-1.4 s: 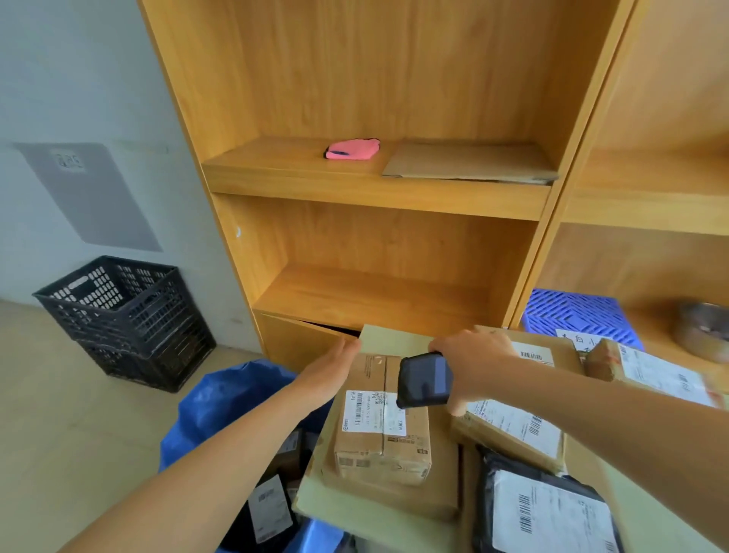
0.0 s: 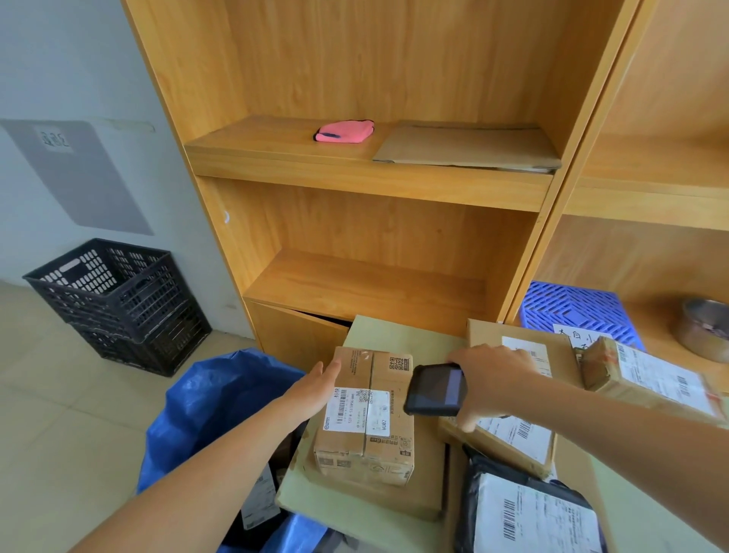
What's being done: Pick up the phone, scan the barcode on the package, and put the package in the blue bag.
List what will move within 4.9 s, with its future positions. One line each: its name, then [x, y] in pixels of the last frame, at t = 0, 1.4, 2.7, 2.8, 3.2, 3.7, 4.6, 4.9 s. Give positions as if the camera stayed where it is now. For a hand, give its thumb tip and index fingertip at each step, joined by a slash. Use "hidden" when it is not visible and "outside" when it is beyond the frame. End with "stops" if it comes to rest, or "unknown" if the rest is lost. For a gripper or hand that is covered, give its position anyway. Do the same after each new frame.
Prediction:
black handheld phone scanner: [435, 390] [232, 382] [311, 314] [354, 303] [535, 340] [603, 352] [561, 353] [554, 360]
small printed carton with QR code: [367, 414] [215, 415] [236, 463] stops
square brown box with torn white sticker: [526, 353] [526, 353] [526, 353] [526, 353] [526, 353] [526, 353] [524, 372] [515, 379]
left hand: [339, 357]/[325, 362] [194, 401]/[202, 409] [261, 277]/[278, 277] [303, 260]/[318, 264] [463, 280]/[455, 292] [510, 301]/[497, 314] [496, 330]/[471, 332] [493, 343]/[483, 352]
right hand: [463, 423]/[455, 377] [215, 402]/[245, 377] [307, 342]/[326, 309] [351, 335]/[370, 298] [551, 375]/[555, 336] [630, 384]/[622, 341] [556, 374]/[575, 357] [544, 378]/[566, 366]

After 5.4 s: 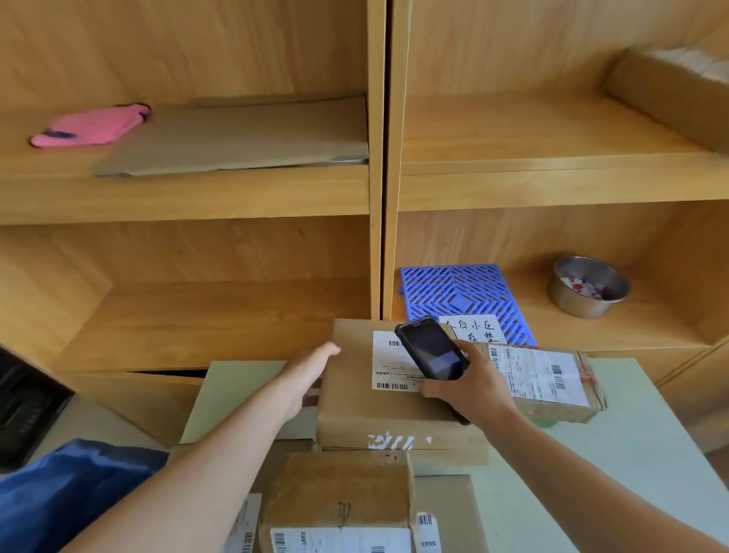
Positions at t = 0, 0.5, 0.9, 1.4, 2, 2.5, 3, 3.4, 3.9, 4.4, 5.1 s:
black handheld phone scanner: [432, 351] [346, 343] [159, 359] outside outside outside [42, 529] [141, 535] outside outside [227, 507]
square brown box with torn white sticker: [393, 388] [312, 373] [136, 398] outside outside outside outside stops
flat brown box with white label: [260, 496] [260, 496] [260, 496] [260, 496] [260, 496] [260, 496] [260, 496] [260, 496] [260, 496] [235, 544] [255, 526]
left hand: [342, 345]/[338, 359] [250, 341]/[252, 333] [47, 392]/[63, 382] outside outside outside outside [24, 543]/[24, 548] outside outside [144, 538]/[164, 535]
right hand: [416, 388]/[449, 342] [325, 392]/[366, 330] [127, 417]/[187, 342] outside/[3, 435] outside/[35, 547] outside/[28, 525] outside/[62, 476] outside/[175, 497] outside/[238, 517] outside/[210, 545] outside/[251, 501]

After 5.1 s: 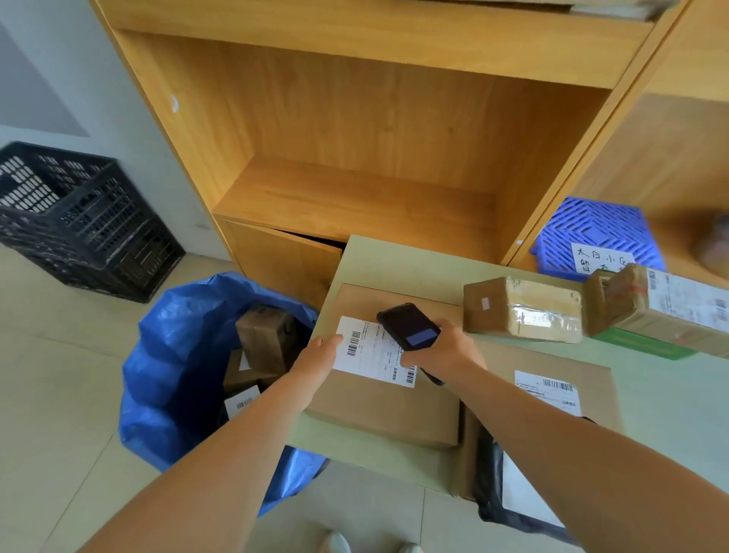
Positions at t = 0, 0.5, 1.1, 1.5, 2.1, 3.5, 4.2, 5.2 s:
black handheld phone scanner: [410, 328] [392, 319] [221, 308] [209, 319] [232, 334] [543, 260] [473, 259] [540, 252]
flat brown box with white label: [385, 367] [362, 366] [224, 360] [217, 375] [259, 387] stops
small tape-wrapped box: [523, 309] [523, 309] [523, 309] [523, 309] [523, 309] [489, 310] [433, 277] [438, 281]
left hand: [342, 333]/[339, 343] [305, 339]/[316, 345] [140, 359]/[151, 366] [140, 377]/[150, 383] [179, 349]/[163, 338] [478, 265]/[470, 284] [423, 257]/[425, 262] [415, 234]/[402, 241]
right hand: [399, 364]/[422, 333] [373, 346]/[400, 317] [210, 343]/[237, 302] [198, 348]/[223, 315] [227, 364]/[250, 316] [531, 283]/[557, 268] [475, 292]/[483, 253] [564, 273]/[549, 223]

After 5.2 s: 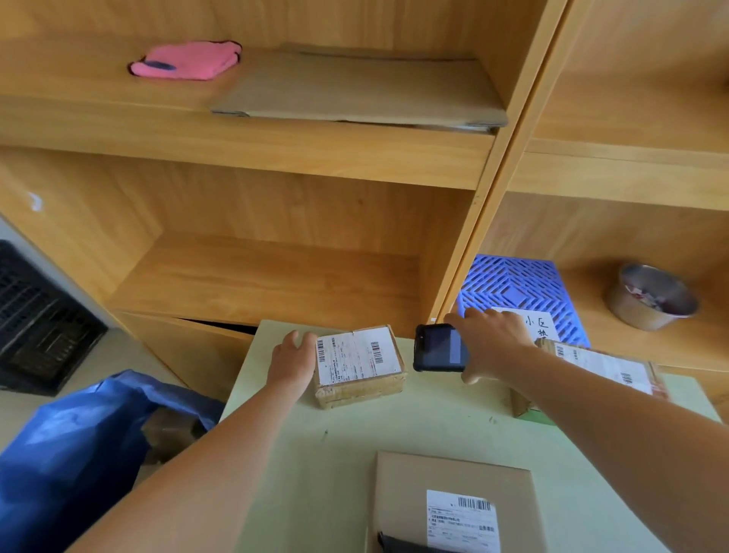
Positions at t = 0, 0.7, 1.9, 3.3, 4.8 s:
black handheld phone scanner: [440, 348] [376, 336] [120, 462] [596, 333] outside
small tape-wrapped box: [358, 365] [343, 363] [117, 498] hidden hidden
oblong box with red tape: [604, 372] [604, 372] [604, 372] [604, 372] [588, 385]
left hand: [308, 335]/[303, 336] [309, 355]/[318, 355] [60, 513]/[59, 511] [543, 325]/[511, 312] [563, 348]/[545, 359]
right hand: [464, 373]/[447, 314] [362, 355]/[386, 337] [98, 494]/[143, 442] [602, 380]/[610, 318] outside

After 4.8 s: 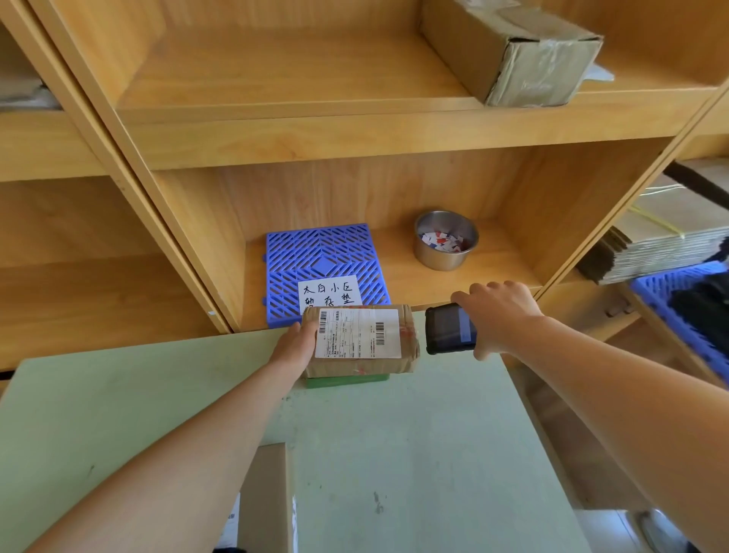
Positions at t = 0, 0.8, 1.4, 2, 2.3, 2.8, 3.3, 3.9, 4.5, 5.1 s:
black handheld phone scanner: [450, 328] [431, 322] [433, 321] [375, 303] [298, 308] outside outside outside outside [49, 549]
oblong box with red tape: [359, 340] [357, 339] [360, 339] [329, 339] [254, 354] outside outside outside outside outside
left hand: [311, 314]/[314, 327] [309, 307]/[306, 313] [312, 310]/[314, 324] [284, 325]/[292, 341] [189, 343]/[204, 362] outside outside outside outside outside
right hand: [469, 350]/[456, 296] [458, 339]/[440, 284] [461, 336]/[449, 292] [356, 328]/[382, 301] [274, 339]/[312, 303] outside outside outside outside outside/[81, 506]

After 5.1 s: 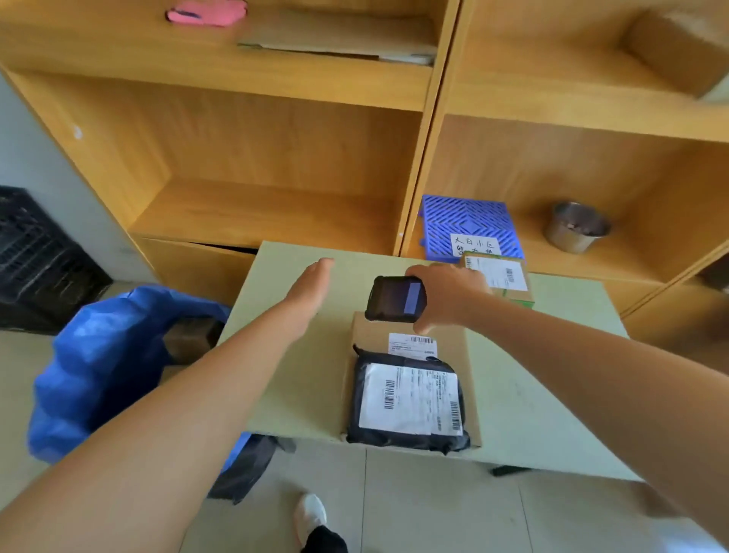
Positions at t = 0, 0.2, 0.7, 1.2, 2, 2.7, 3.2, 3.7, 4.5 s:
black handheld phone scanner: [396, 299] [456, 336] [494, 392] [452, 372] [208, 271] [158, 323] [181, 306] [337, 278] [495, 379]
black plastic mailer with white label: [408, 401] [408, 401] [408, 401] [398, 393] [223, 316] [154, 353] stops
left hand: [326, 260]/[321, 266] [367, 288]/[359, 289] [380, 340]/[372, 349] [369, 362]/[382, 386] [138, 294]/[153, 306] [65, 347]/[44, 345] [107, 322]/[92, 313] [258, 270]/[250, 261] [398, 337]/[373, 326]
right hand: [414, 329]/[408, 285] [478, 367]/[464, 313] [527, 426]/[502, 366] [458, 415]/[463, 360] [190, 299]/[223, 270] [145, 345]/[180, 312] [178, 331]/[199, 295] [339, 313]/[352, 265] [527, 404]/[509, 362]

